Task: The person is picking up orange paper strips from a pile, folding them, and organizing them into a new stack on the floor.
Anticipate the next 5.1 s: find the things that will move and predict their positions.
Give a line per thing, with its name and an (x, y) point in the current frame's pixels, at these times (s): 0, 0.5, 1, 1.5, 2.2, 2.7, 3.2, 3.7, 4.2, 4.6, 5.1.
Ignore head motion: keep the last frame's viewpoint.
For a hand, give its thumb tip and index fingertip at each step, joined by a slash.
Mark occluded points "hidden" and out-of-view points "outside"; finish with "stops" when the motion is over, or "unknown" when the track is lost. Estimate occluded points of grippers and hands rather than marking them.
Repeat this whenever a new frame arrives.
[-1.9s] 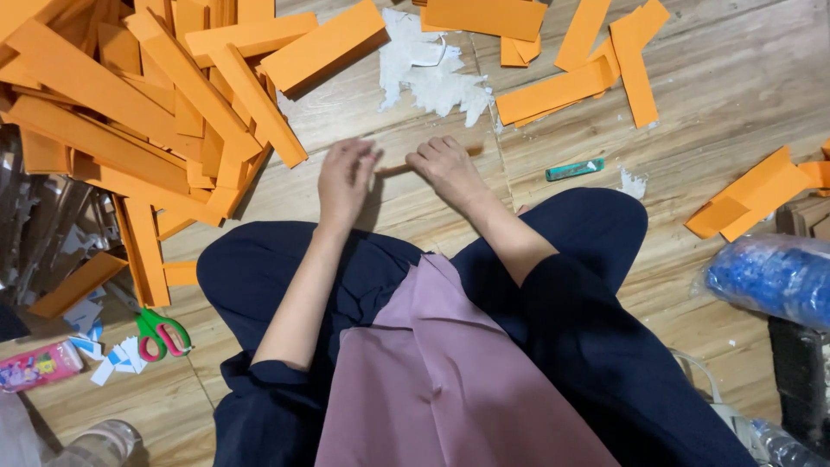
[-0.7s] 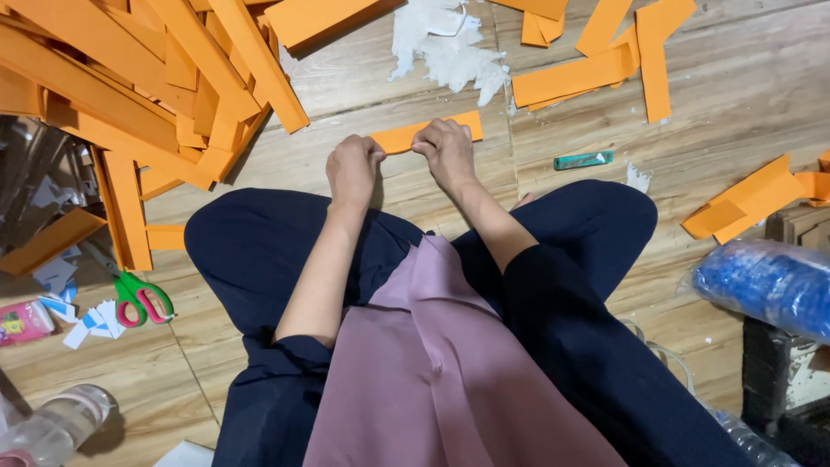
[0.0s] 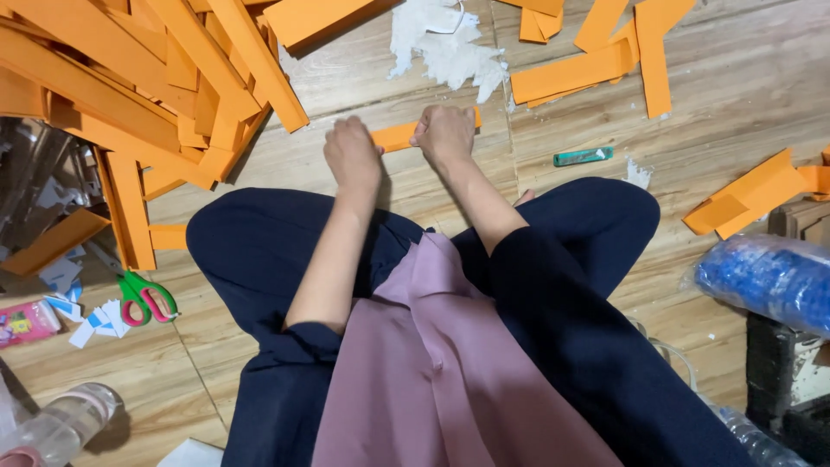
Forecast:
small flat green case: (582, 157) (582, 157) (582, 157) (582, 157) (582, 157) (582, 157) (582, 157) (514, 156) (438, 155) (422, 75) (425, 109)
left hand: (379, 153)/(359, 133) (450, 197)/(440, 141) (453, 189)/(439, 136) (455, 191)/(444, 135) (464, 184)/(455, 131) (425, 151)/(424, 146) (421, 164)/(421, 119) (424, 179)/(411, 109) (424, 182)/(398, 102) (425, 176)/(395, 94) (418, 194)/(396, 102)
right hand: (415, 136)/(421, 138) (450, 145)/(455, 138) (452, 147)/(453, 142) (455, 134)/(461, 136) (469, 127)/(478, 129) (453, 150)/(453, 148) (417, 177)/(426, 181) (569, 150)/(565, 149) (426, 162)/(423, 156) (430, 82)/(413, 75) (425, 123)/(429, 109)

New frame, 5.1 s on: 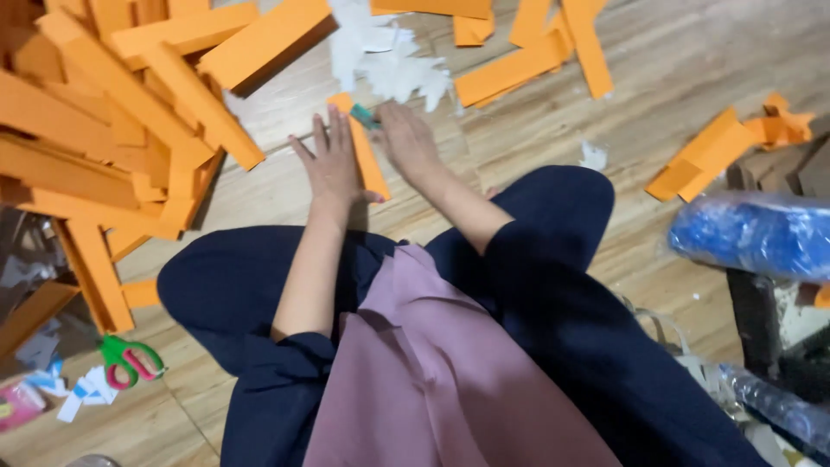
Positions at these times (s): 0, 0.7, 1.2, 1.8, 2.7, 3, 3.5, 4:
small flat green case: (373, 122) (388, 164) (397, 191) stops
left hand: (381, 204)/(344, 119) (344, 184)/(353, 134) (356, 194)/(356, 137) (383, 202)/(360, 140) (353, 184)/(358, 139) (355, 191)/(359, 142) (353, 187)/(357, 140) (353, 180)/(356, 138)
right hand: (376, 135)/(377, 121) (377, 185)/(377, 179) (660, 229)/(677, 217) (588, 213)/(621, 192) (583, 240)/(609, 225) (596, 231)/(627, 222) (586, 242)/(626, 228) (590, 237)/(610, 232)

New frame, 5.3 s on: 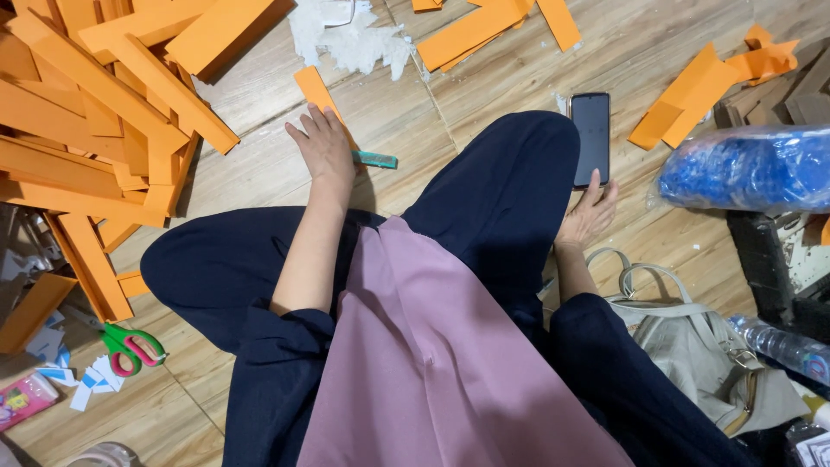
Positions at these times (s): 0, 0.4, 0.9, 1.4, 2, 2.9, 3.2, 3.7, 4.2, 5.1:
orange paper strip: (329, 114) (329, 114) (333, 117) (329, 118) (335, 120) (316, 125) (307, 130) (178, 113) (157, 144) (124, 191)
orange paper strip: (223, 27) (223, 27) (223, 27) (223, 27) (223, 27) (223, 27) (223, 27) (223, 27) (223, 27) (236, 8)
small flat green case: (371, 160) (371, 160) (371, 158) (353, 156) (302, 48) (390, 144) (423, 112) (423, 112) (424, 87) (479, 90)
left hand: (327, 157)/(325, 111) (329, 157)/(327, 111) (334, 157)/(324, 109) (346, 173)/(315, 102) (360, 169)/(313, 100) (355, 168)/(293, 119) (321, 144)/(299, 141) (183, 110)/(200, 124) (208, 63)/(190, 39) (220, 59)/(205, 45)
right hand: (563, 188)/(597, 170) (614, 188)/(649, 188) (380, 178)/(378, 143) (359, 161)/(359, 154) (327, 53)/(315, 45) (398, 139)/(394, 136) (343, 164)/(348, 145) (352, 139)/(334, 117) (443, 89)/(435, 81) (439, 107)/(436, 90)

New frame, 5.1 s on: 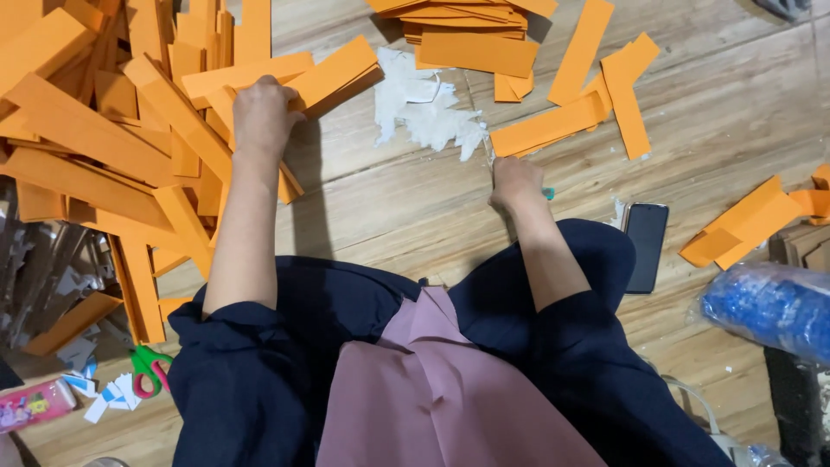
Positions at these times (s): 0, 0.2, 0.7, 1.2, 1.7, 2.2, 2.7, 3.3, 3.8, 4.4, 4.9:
orange paper strip: (327, 75) (326, 75) (326, 74) (325, 72) (321, 83) (404, 208) (395, 193) (400, 198) (402, 193) (409, 193) (412, 193)
left hand: (301, 117)/(290, 103) (301, 117)/(290, 96) (302, 117)/(289, 97) (298, 114)/(287, 95) (290, 113)/(293, 114) (371, 213)/(373, 215) (365, 204)/(362, 210) (373, 215)/(371, 219) (371, 208)/(367, 212) (427, 249)/(426, 196) (440, 248)/(429, 198)
right hand: (500, 198)/(499, 179) (492, 203)/(499, 181) (494, 208)/(499, 182) (504, 204)/(500, 178) (489, 141)/(496, 118) (403, 202)/(401, 199) (399, 198)/(414, 199) (403, 203)/(408, 203) (406, 195)/(412, 197) (418, 192)/(421, 193) (441, 192)/(441, 187)

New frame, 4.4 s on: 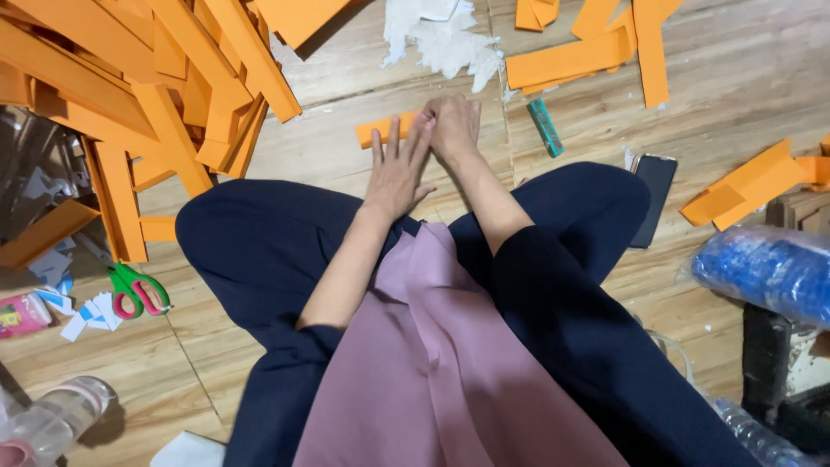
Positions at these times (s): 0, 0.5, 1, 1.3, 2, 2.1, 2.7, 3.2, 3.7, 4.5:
orange paper strip: (412, 125) (415, 125) (413, 125) (413, 122) (408, 123) (407, 122) (407, 120) (405, 121) (407, 120) (386, 115)
black smartphone: (651, 201) (651, 201) (651, 201) (651, 201) (651, 215) (659, 223) (666, 229) stops
left hand: (427, 187)/(432, 125) (441, 186)/(433, 129) (440, 185)/(431, 128) (441, 184)/(431, 128) (439, 184)/(428, 126) (439, 184)/(428, 125) (414, 173)/(420, 122) (426, 187)/(391, 131) (383, 147)/(374, 129) (404, 146)/(396, 98)
right hand: (421, 127)/(424, 127) (445, 128)/(446, 122) (455, 122)/(459, 115) (461, 123)/(465, 117) (631, 190)/(642, 162) (650, 193)/(653, 172) (409, 174)/(420, 125) (423, 170)/(456, 116) (425, 165)/(458, 112) (404, 163)/(408, 171)

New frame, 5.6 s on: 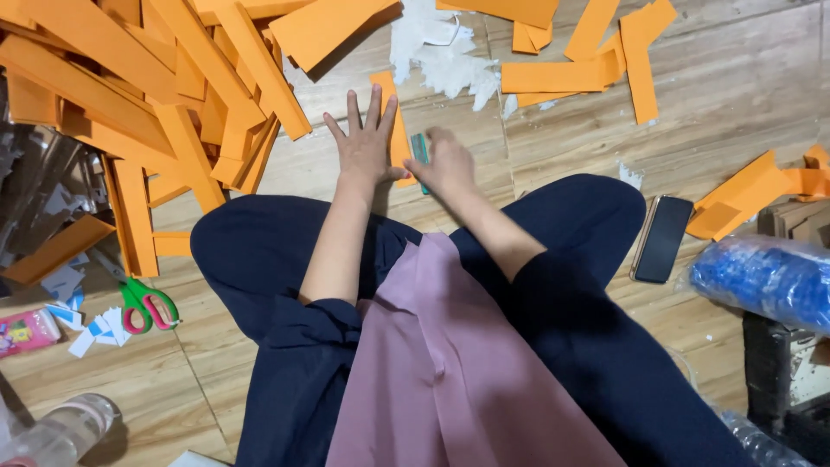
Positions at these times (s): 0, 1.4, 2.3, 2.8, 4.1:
orange paper strip: (394, 128) (391, 128) (377, 139) (363, 146) (366, 149)
small flat green case: (421, 161) (404, 132) (432, 199) (426, 198) (422, 185)
left hand: (410, 174)/(394, 96) (407, 177)/(380, 96) (408, 180)/(369, 111) (393, 161)/(348, 126) (370, 166)/(344, 155)
right hand: (408, 155)/(426, 136) (413, 136)/(408, 130) (430, 189)/(424, 190) (431, 188)/(424, 187) (431, 189)/(422, 175)

